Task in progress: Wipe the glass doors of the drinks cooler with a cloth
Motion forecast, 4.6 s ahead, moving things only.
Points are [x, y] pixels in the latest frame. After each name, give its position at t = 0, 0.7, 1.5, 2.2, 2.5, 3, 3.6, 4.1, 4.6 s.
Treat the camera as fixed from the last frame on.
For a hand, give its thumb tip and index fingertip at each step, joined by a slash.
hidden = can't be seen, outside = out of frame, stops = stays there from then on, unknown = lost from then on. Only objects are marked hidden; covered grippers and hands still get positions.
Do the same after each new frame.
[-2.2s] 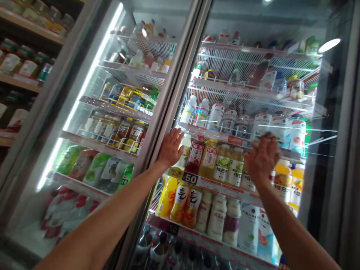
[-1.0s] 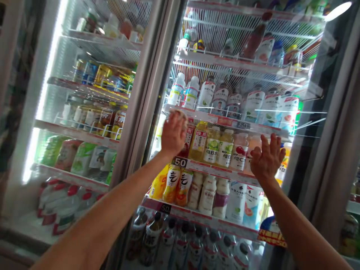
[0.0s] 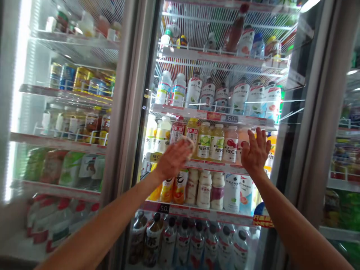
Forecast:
small beige cleaning cloth: [185, 146] [177, 120] [250, 140] [281, 144] [267, 194] [232, 185] [187, 159] [152, 163] [162, 177]
left hand: [183, 159]/[190, 148] [189, 140]/[190, 126] [251, 156]/[260, 147] [280, 161]/[290, 154] [263, 205]/[277, 203] [229, 198]/[243, 194] [187, 181]/[196, 173] [156, 182]/[160, 170] [161, 192]/[168, 182]
right hand: [245, 143]/[248, 130] [247, 146]/[252, 133] [284, 174]/[288, 158] [320, 189]/[327, 170] [302, 190]/[307, 172] [255, 192]/[258, 175] [228, 189]/[230, 173] [206, 193]/[205, 176] [207, 192]/[207, 177]

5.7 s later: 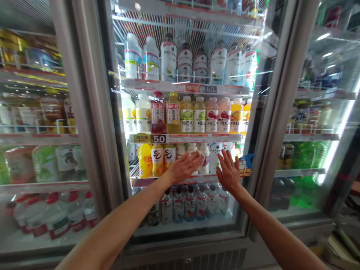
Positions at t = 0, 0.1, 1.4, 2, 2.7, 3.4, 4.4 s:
small beige cleaning cloth: [195, 157] [196, 146] [239, 143] [202, 172] [144, 145] [162, 152] [186, 110]
left hand: [193, 168]/[202, 162] [194, 162]/[203, 155] [236, 160]/[245, 153] [198, 178]/[208, 174] [149, 162]/[153, 153] [158, 158]/[165, 149] [188, 128]/[194, 116]
right hand: [218, 167]/[219, 153] [221, 166]/[222, 153] [252, 168]/[257, 156] [224, 168]/[226, 155] [194, 165]/[193, 152] [186, 158]/[184, 144] [214, 152]/[216, 138]

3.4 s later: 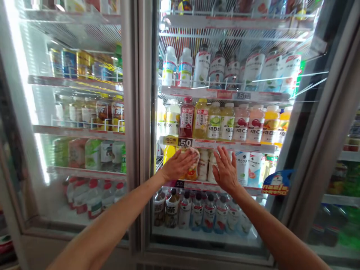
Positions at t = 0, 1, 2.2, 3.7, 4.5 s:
small beige cleaning cloth: [191, 156] [220, 117] [281, 142] [254, 121] [176, 128]
left hand: [188, 161]/[195, 153] [220, 135]/[228, 123] [194, 156]/[196, 144] [194, 157]/[196, 144] [168, 153]/[163, 139]
right hand: [215, 165]/[216, 151] [246, 162]/[252, 148] [267, 149]/[276, 139] [242, 136]/[247, 123] [182, 144]/[173, 134]

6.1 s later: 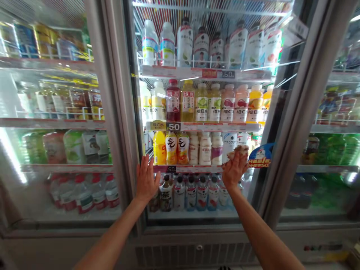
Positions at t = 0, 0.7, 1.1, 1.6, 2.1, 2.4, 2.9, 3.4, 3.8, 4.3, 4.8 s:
small beige cleaning cloth: [238, 154] [151, 161] [164, 160] [196, 159] [217, 154] [226, 172] [245, 171] [261, 153] [247, 134] [222, 125] [224, 120]
left hand: [160, 172]/[154, 159] [143, 181]/[138, 168] unknown
right hand: [227, 162]/[234, 152] [159, 173]/[150, 165] [167, 177]/[159, 169] [196, 175]/[191, 166] [214, 168]/[212, 157] [224, 180]/[224, 169] [239, 177]/[246, 167] [254, 160]/[263, 151] [245, 143]/[248, 132] [223, 139]/[220, 128] [224, 133]/[222, 121]

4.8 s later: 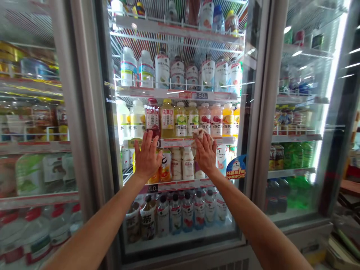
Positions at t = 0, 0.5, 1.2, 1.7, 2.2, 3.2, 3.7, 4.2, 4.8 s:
small beige cleaning cloth: [200, 137] [189, 129] [206, 115] [181, 114] [167, 117] [121, 143] [154, 138] [185, 143] [210, 141]
left hand: [161, 151]/[158, 135] [152, 145]/[149, 129] [144, 136]/[139, 121] [146, 132]/[142, 116] [141, 133]/[137, 117] [104, 136]/[90, 115] [125, 135]/[118, 117] [153, 142]/[151, 126] [172, 151]/[173, 136]
right hand: [201, 148]/[199, 137] [191, 142]/[188, 130] [204, 128]/[204, 117] [187, 129]/[181, 116] [172, 132]/[165, 120] [133, 151]/[116, 145] [166, 146]/[154, 139] [188, 151]/[180, 143] [211, 151]/[205, 142]

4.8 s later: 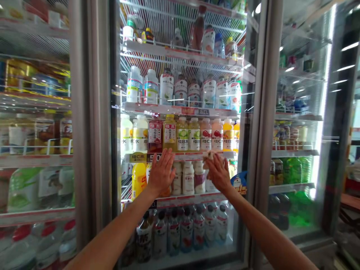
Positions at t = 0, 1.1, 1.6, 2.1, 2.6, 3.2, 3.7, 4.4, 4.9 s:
small beige cleaning cloth: [211, 158] [242, 154] [201, 166] [192, 171] [171, 172] [144, 168] [137, 172] [180, 190] [203, 180]
left hand: [174, 168]/[176, 154] [182, 169]/[184, 155] [175, 172]/[176, 157] [164, 179]/[164, 164] [145, 188]/[143, 173] [121, 200]/[119, 183] [117, 203]/[113, 186] [157, 194]/[158, 179] [175, 184]/[177, 170]
right hand: [212, 168]/[207, 159] [237, 164]/[241, 153] [205, 175]/[199, 165] [195, 180]/[189, 170] [176, 183]/[167, 175] [150, 186]/[140, 177] [144, 190]/[134, 182] [184, 199]/[176, 192] [205, 190]/[201, 180]

